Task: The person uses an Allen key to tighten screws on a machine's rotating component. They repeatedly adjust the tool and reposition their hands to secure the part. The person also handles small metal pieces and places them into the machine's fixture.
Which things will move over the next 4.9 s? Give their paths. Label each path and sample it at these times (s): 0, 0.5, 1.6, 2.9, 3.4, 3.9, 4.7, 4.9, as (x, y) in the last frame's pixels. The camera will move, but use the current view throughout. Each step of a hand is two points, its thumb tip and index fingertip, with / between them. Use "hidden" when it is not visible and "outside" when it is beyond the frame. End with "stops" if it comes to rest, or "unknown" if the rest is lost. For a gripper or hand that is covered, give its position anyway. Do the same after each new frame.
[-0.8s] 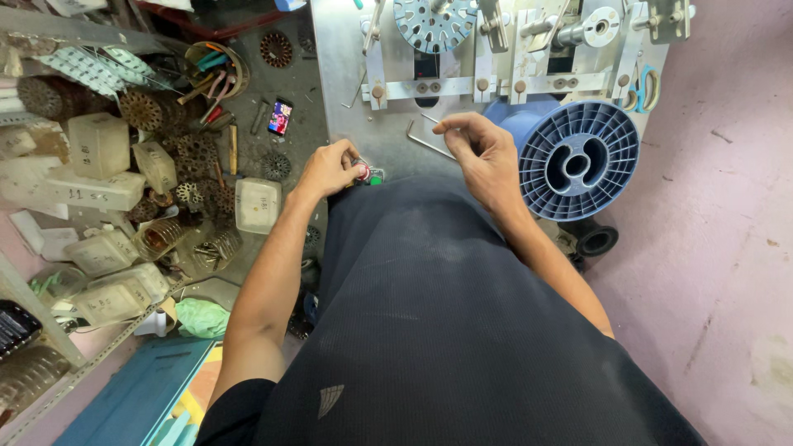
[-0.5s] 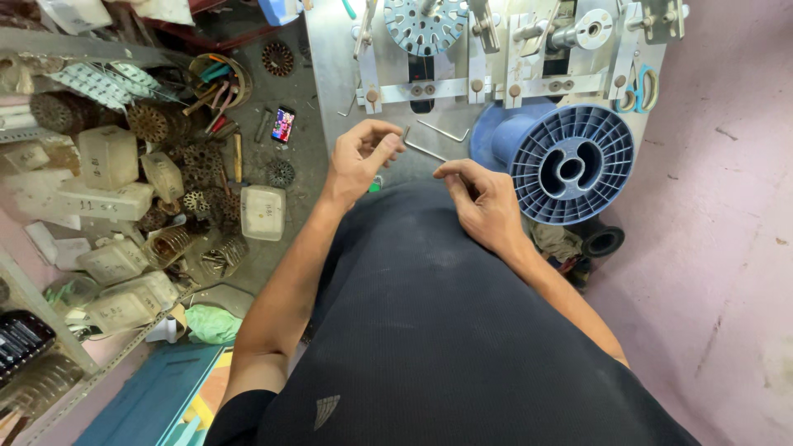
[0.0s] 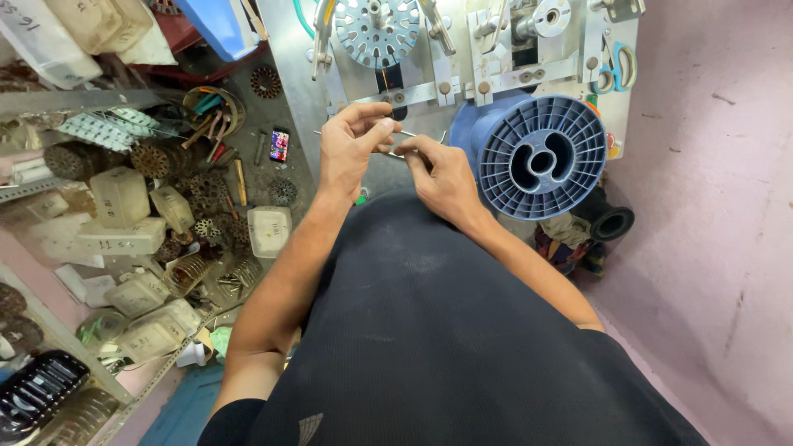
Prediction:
left hand: (389, 123)/(388, 107) (385, 137)/(384, 135) (293, 168)/(293, 167) (293, 210)/(294, 208) (294, 210)/(297, 209) (297, 208)/(298, 207) (370, 181)/(370, 176) (383, 176)/(383, 167)
right hand: (408, 153)/(401, 148) (405, 122)/(398, 107) (400, 12)/(405, 15) outside (423, 13)/(420, 11) outside (398, 156)/(401, 151) (404, 145)/(404, 138)

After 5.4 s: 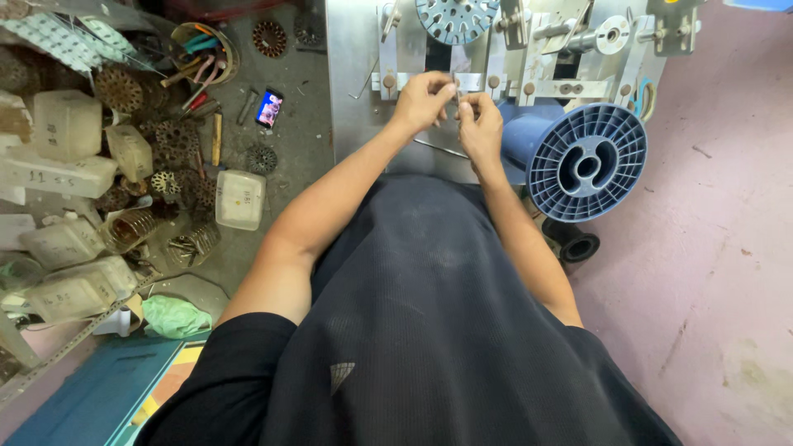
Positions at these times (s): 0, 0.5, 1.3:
small silver Allen key: (457, 95) (461, 72) (465, 53)
left hand: (452, 89)/(453, 83) (443, 32)/(451, 29) (441, 30)/(447, 28)
right hand: (464, 104)/(464, 104) (467, 76)/(472, 72) (462, 72)/(466, 65)

